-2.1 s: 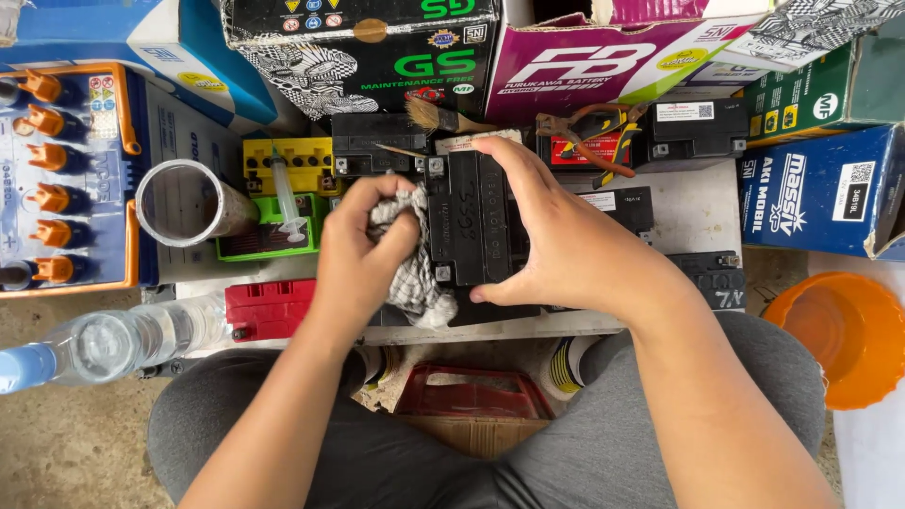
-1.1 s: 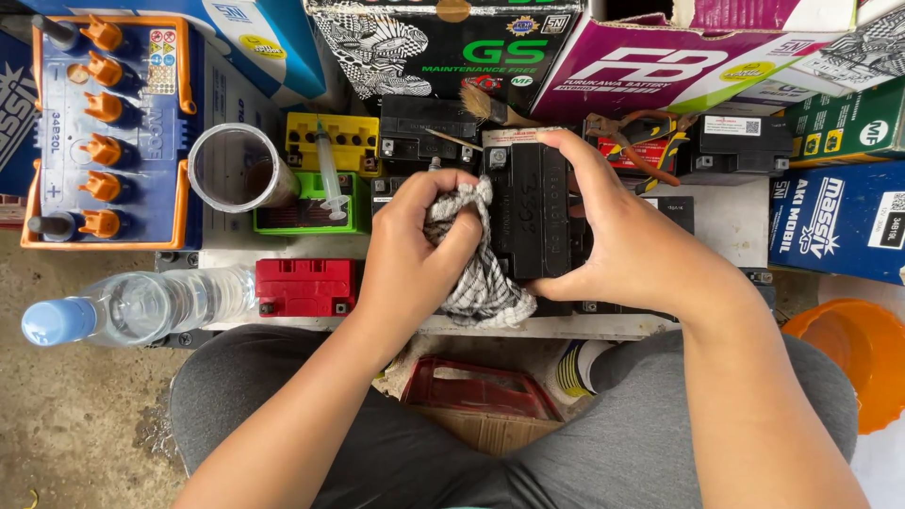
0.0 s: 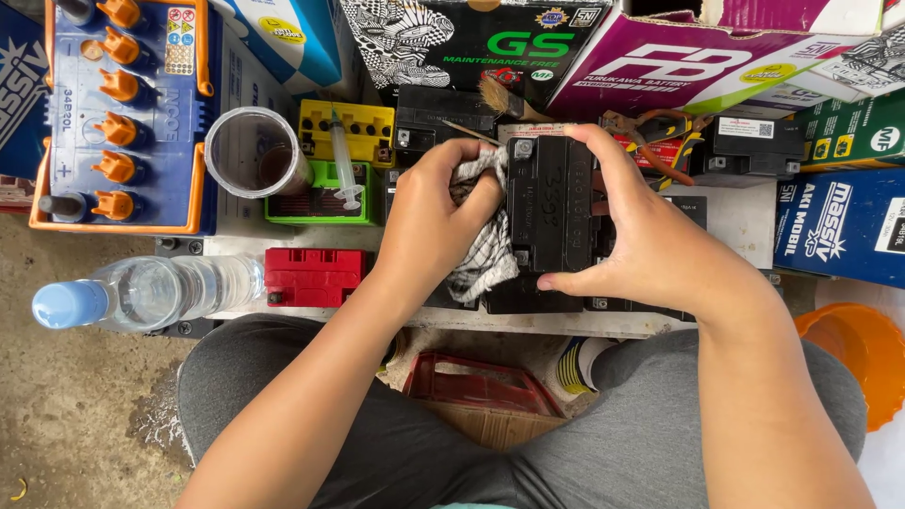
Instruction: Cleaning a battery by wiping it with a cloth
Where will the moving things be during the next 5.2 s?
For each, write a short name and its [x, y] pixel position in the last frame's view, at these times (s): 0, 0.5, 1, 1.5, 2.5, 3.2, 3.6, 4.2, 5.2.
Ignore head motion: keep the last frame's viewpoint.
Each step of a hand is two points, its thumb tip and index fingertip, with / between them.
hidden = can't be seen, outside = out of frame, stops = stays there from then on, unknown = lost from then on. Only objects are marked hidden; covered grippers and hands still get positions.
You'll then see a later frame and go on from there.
black and white checked cloth: [484, 238] [495, 257] [483, 275] [492, 223] [484, 234] [487, 223] [492, 290] [495, 246] [476, 253]
left hand: [487, 181]/[492, 161] [492, 202]/[499, 187] [485, 218]/[491, 203] [497, 164]/[505, 146] [489, 178]/[498, 160] [497, 168]/[503, 149] [486, 236]/[496, 217] [495, 186]/[506, 163] [491, 202]/[518, 177]

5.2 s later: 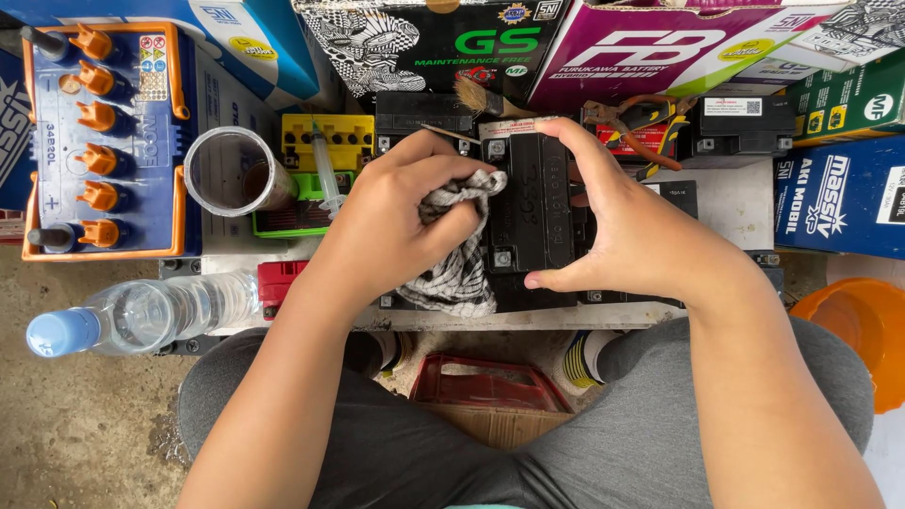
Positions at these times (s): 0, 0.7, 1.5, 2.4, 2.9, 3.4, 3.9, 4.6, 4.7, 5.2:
black and white checked cloth: [455, 254] [478, 229] [481, 241] [480, 299] [463, 289] [540, 239] [561, 195] [560, 220] [559, 193] [558, 223]
left hand: [466, 203]/[492, 176] [493, 197]/[503, 160] [499, 209]/[509, 177] [499, 293]/[520, 264] [438, 218]/[458, 200] [478, 278]/[476, 152] [500, 221]/[483, 144] [502, 217]/[480, 132] [505, 219]/[482, 130] [503, 217]/[490, 132]
right hand: [529, 290]/[535, 126] [525, 284]/[535, 127] [525, 288]/[528, 126] [529, 285]/[536, 123] [552, 292]/[627, 111] [530, 284]/[543, 219] [526, 252]/[537, 158] [552, 267]/[539, 201] [548, 241]/[538, 169] [550, 260]/[539, 203]

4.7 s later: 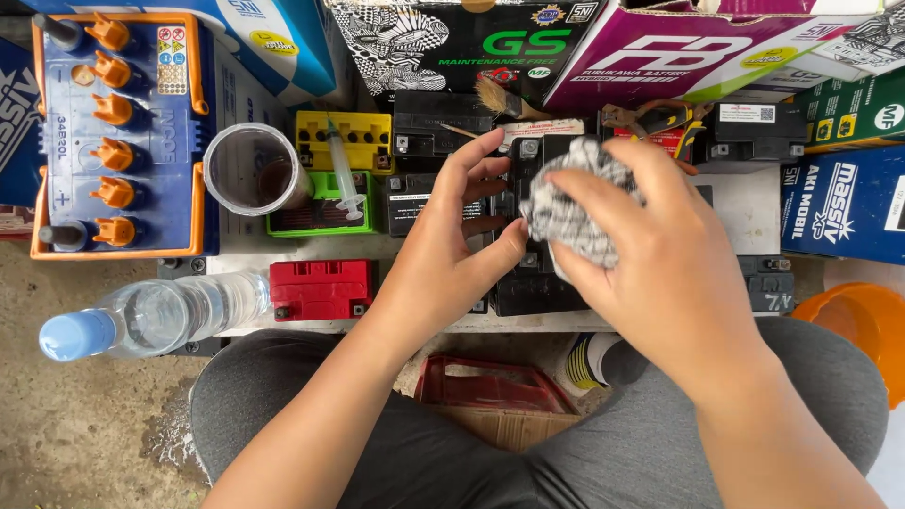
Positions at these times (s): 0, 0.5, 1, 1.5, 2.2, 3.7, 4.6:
black and white checked cloth: [580, 202] [578, 232] [571, 196] [565, 153] [664, 210] [610, 242] [621, 250]
black Quantum motorcycle battery: [552, 204] [554, 204] [553, 204] [545, 203] [558, 203] [510, 264] [514, 220]
left hand: [525, 228]/[503, 137] [523, 226]/[512, 139] [522, 224]/[511, 139] [525, 226]/[507, 134] [577, 320]/[525, 127] [472, 265]/[539, 158] [437, 179]/[546, 206]
right hand: [566, 250]/[559, 178] [568, 269]/[560, 212] [562, 238]/[549, 176] [545, 190]/[537, 133] [671, 210]/[695, 166] [581, 252]/[615, 198] [581, 244]/[630, 226]

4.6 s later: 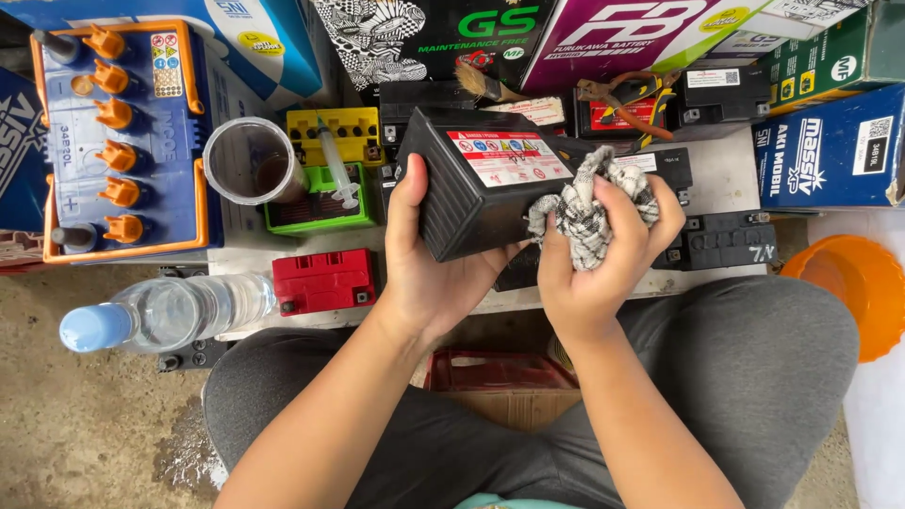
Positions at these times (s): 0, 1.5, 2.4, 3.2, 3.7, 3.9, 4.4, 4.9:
black and white checked cloth: [591, 209] [663, 204] [664, 206] [511, 210] [548, 169] [571, 162] [575, 148] [584, 140]
black Quantum motorcycle battery: [484, 181] [600, 160] [456, 206] [455, 203] [475, 218] [483, 222] stops
left hand: [408, 146]/[509, 160] [500, 225]/[457, 132] [368, 226]/[453, 117] [443, 231]/[475, 129] [459, 226]/[489, 141] [470, 242]/[487, 138] [456, 241]/[480, 136] [458, 242]/[490, 148]
right hand: [554, 208]/[597, 184] [657, 181]/[634, 147] [630, 225]/[686, 137] [482, 273]/[518, 196] [533, 186]/[540, 137] [562, 162]/[562, 123] [566, 153]/[573, 112] [575, 136]/[584, 103]

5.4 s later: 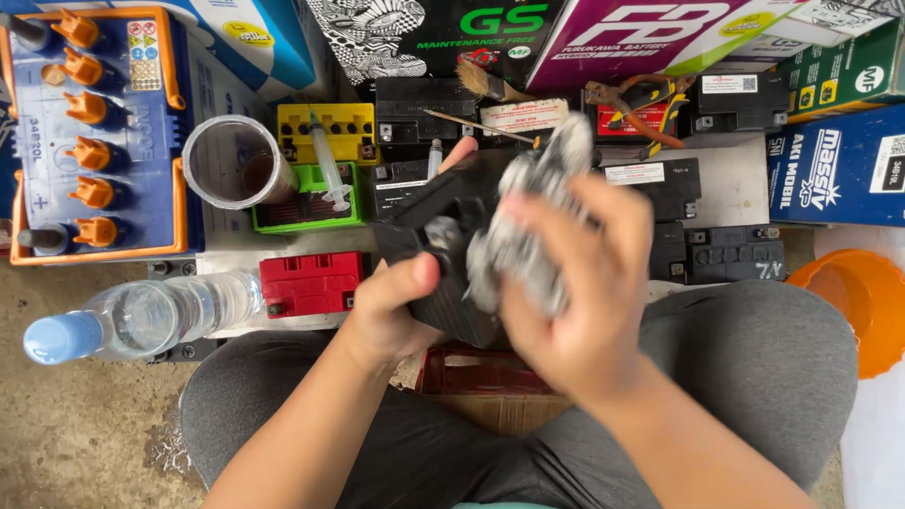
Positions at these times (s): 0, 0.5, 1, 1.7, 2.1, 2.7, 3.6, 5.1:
black and white checked cloth: [529, 221] [501, 256] [484, 265] [535, 215] [485, 269] [481, 263] [553, 194] [566, 215]
black Quantum motorcycle battery: [458, 246] [452, 231] [441, 225] [451, 240] [460, 230] [478, 225] [462, 229] [479, 259]
left hand: [432, 266]/[477, 153] [427, 248]/[479, 183] [404, 234]/[465, 154] [418, 247]/[472, 153] [422, 240]/[481, 169] [397, 208]/[483, 197] [401, 205]/[495, 182] [447, 269]/[497, 163]
right hand: [518, 260]/[521, 204] [467, 304]/[483, 241] [454, 338]/[459, 274] [519, 230]/[532, 177] [455, 338]/[460, 279] [433, 334]/[453, 280] [538, 207]/[549, 163] [548, 228]/[570, 173]

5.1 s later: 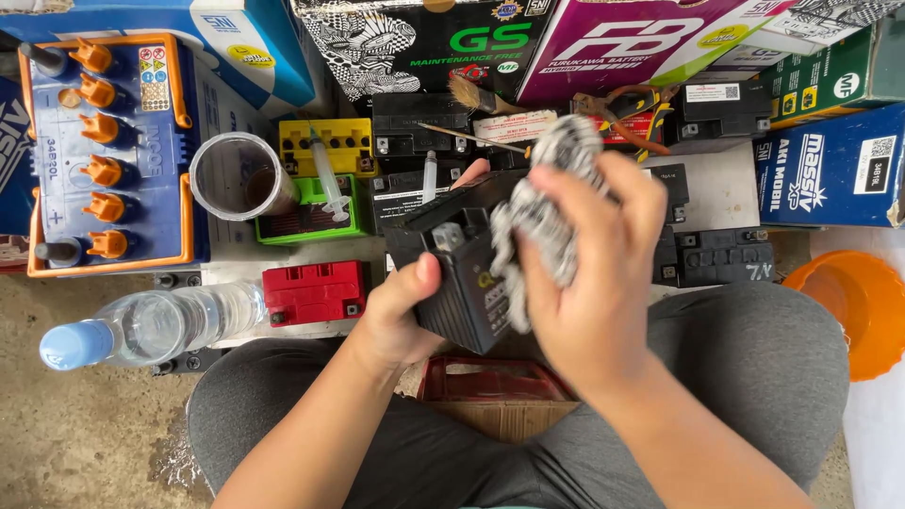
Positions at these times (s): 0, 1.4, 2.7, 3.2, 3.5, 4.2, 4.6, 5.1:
black and white checked cloth: [546, 212] [544, 190] [576, 158] [580, 153] [524, 211] [532, 191] [531, 197] [563, 171]
left hand: [435, 265]/[483, 167] [454, 259]/[480, 172] [447, 250]/[479, 168] [445, 254]/[472, 159] [462, 256]/[493, 167] [456, 257]/[486, 173] [461, 268]/[483, 164] [456, 263]/[477, 161]
right hand: [530, 225]/[547, 173] [535, 198]/[548, 150] [565, 150]/[583, 112] [568, 149]/[585, 112] [496, 232]/[523, 186] [515, 205]/[532, 161] [518, 215]/[538, 163] [549, 172]/[568, 131]

